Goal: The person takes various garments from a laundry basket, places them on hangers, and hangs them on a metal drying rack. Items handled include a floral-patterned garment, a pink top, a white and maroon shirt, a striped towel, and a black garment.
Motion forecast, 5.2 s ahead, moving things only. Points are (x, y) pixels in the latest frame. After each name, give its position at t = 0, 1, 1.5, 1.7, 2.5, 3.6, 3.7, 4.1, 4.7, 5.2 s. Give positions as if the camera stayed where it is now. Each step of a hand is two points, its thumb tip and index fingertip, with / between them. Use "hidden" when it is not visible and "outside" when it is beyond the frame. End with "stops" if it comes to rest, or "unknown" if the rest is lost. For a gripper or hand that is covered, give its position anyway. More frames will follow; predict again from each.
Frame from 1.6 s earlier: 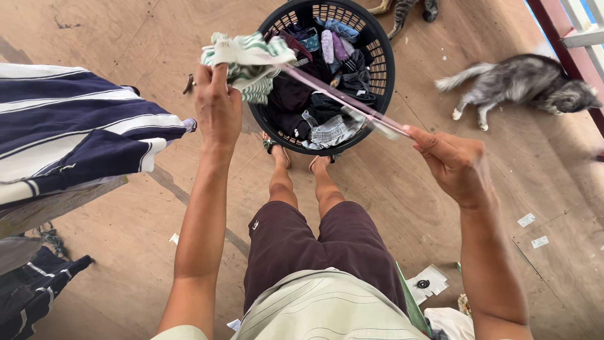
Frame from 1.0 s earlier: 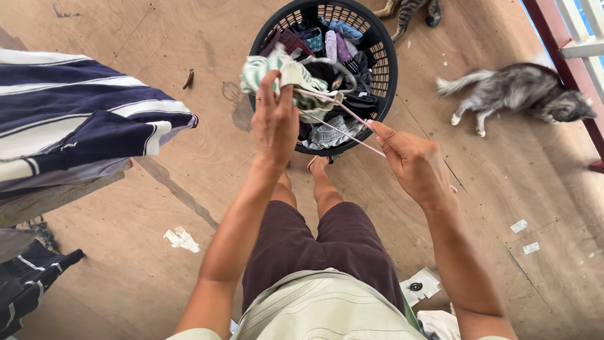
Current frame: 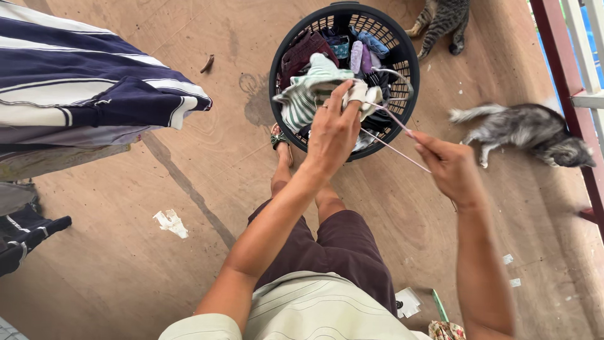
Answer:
green and white striped shirt: (316, 90) (345, 90) (368, 111) (328, 101) (311, 109) (373, 120) (375, 129) (379, 134) (390, 125) (402, 126)
thin pink wire hanger: (387, 127) (445, 149) (395, 169) (391, 161) (371, 168) (358, 129) (363, 131) (388, 126) (442, 113) (456, 108)
left hand: (358, 115)/(360, 97) (319, 94)/(321, 69) (326, 125)/(328, 100) (347, 138)/(356, 124) (326, 155)/(309, 143) (339, 126)/(331, 119) (342, 124)/(332, 118) (303, 124)/(290, 107) (273, 101)/(281, 73) (281, 82)/(277, 51)
right hand: (417, 146)/(413, 132) (463, 173)/(460, 161) (411, 180)/(407, 167) (393, 169)/(387, 154) (366, 160)/(366, 141) (451, 147)/(478, 127) (441, 149)/(458, 144) (452, 178)/(472, 165) (500, 161)/(517, 148) (511, 143)/(516, 134)

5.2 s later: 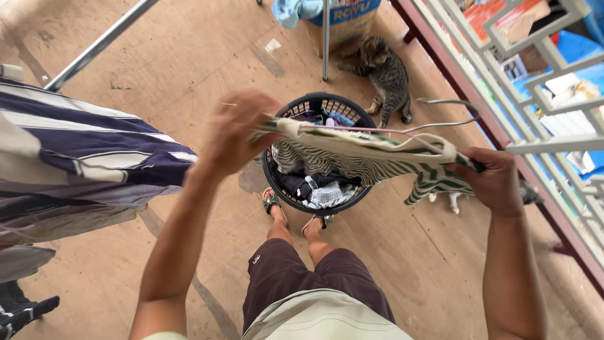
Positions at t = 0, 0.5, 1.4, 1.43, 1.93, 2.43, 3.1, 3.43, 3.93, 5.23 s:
green and white striped shirt: (363, 156) (339, 139) (226, 130) (229, 132) (221, 130) (147, 132) stops
thin pink wire hanger: (396, 134) (344, 105) (109, 88) (112, 89) (95, 89) (96, 87) (96, 87) hidden hidden hidden
dark gray plastic hanger: hidden hidden outside outside outside outside outside (330, 38) (376, 156) (404, 164)
black shorts: (340, 179) (340, 179) (340, 179) (340, 179) (340, 179) (340, 179) (340, 179) (340, 179) (340, 179) (366, 150)
left hand: (268, 128)/(264, 106) (264, 105)/(247, 95) (161, 109)/(168, 98) (162, 109)/(170, 100) (155, 114)/(160, 109) (180, 116)/(149, 115) (302, 138)/(298, 132) (325, 165)/(321, 156) (320, 184)/(315, 176) (346, 164)/(342, 158)
right hand: (451, 166)/(453, 159) (404, 141)/(404, 140) (200, 152)/(199, 142) (202, 153)/(201, 143) (231, 172)/(234, 151) outside outside (385, 75)/(389, 66) (387, 181)/(391, 177) (399, 185)/(403, 185)

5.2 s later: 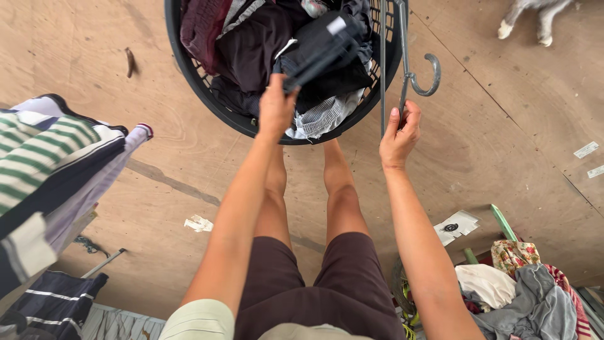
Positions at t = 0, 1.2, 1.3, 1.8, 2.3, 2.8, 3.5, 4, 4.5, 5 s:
dark gray plastic hanger: (401, 66) (373, 117) (340, 151) hidden (446, 208) (289, 194) outside hidden hidden outside
black shorts: (321, 55) (175, 261) (152, 273) (326, 227) (253, 229) (197, 218) (189, 264) (222, 326) outside outside
left hand: (297, 88)/(286, 80) outside/(46, 295) outside (260, 224)/(300, 202) (192, 218)/(249, 184) (98, 229)/(172, 190) (74, 214)/(159, 182) (89, 323)/(6, 258) outside outside
right hand: (395, 108)/(403, 103) (304, 221)/(339, 161) (305, 231)/(320, 197) unknown

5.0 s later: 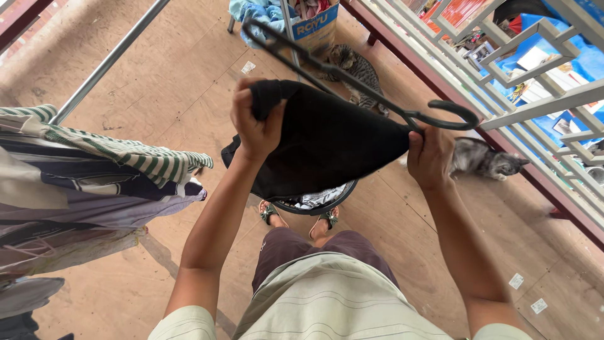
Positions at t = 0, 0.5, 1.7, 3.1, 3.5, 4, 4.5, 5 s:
dark gray plastic hanger: (363, 90) (311, 92) (302, 148) (293, 123) (297, 113) (281, 122) (191, 64) (61, 89)
black shorts: (321, 140) (327, 125) (339, 123) (360, 121) (284, 143) (277, 129) (224, 105) (116, 113)
left hand: (281, 96)/(261, 92) (279, 76)/(269, 79) (322, 66)/(310, 53) (286, 125)/(293, 142) (306, 105)/(313, 129) (281, 97)/(292, 114) (210, 87)/(210, 84) (177, 149)/(163, 144)
right hand: (411, 127)/(416, 128) (377, 138)/(381, 142) (332, 130)/(356, 93) (399, 112)/(388, 108) (362, 134)/(371, 114) (332, 156)/(328, 136) (259, 108)/(259, 106) (139, 112)/(143, 110)

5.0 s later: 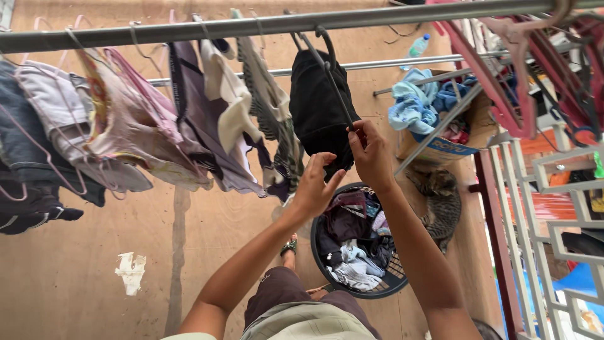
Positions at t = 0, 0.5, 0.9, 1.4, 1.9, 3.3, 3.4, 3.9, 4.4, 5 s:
dark gray plastic hanger: (332, 83) (322, 76) (335, 97) stops
pink plastic hanger: (500, 71) (500, 71) (500, 71) (554, 88) (547, 151) (401, 252) (399, 251) (389, 249) (415, 253) (514, 276)
maroon shorts: (347, 201) (347, 201) (347, 201) (347, 201) (347, 201) (338, 197) (338, 199) (346, 201) (376, 222) (455, 274)
left hand: (342, 172)/(332, 157) (337, 179)/(320, 142) (353, 196)/(359, 164) (398, 219)/(417, 203) (423, 214)/(434, 195) (342, 208)/(330, 194) (336, 213)/(328, 201) (337, 212)/(333, 207) (378, 236)/(378, 223) (434, 304)/(434, 252)
right hand: (352, 131)/(352, 131) (335, 130)/(333, 127) (515, 108)/(516, 112) (552, 125)/(566, 123) (524, 199)/(535, 201) (390, 273)/(388, 269) (388, 272)/(385, 268) (378, 272)/(376, 268) (385, 271)/(395, 269) (453, 308)/(459, 295)

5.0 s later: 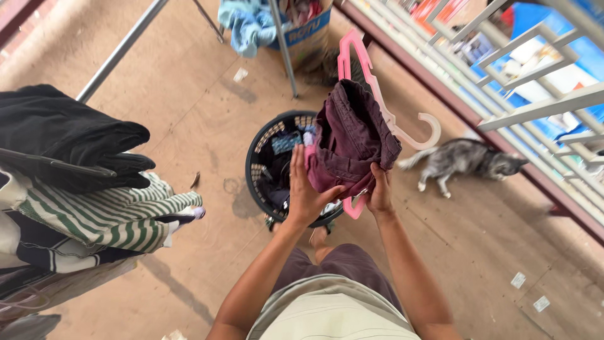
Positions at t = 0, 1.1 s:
pink plastic hanger: (373, 99) (499, 78)
maroon shorts: (351, 140) (365, 165)
left hand: (343, 187)/(299, 145) (243, 173)/(234, 155)
right hand: (375, 168)/(374, 152) (467, 118)/(469, 107)

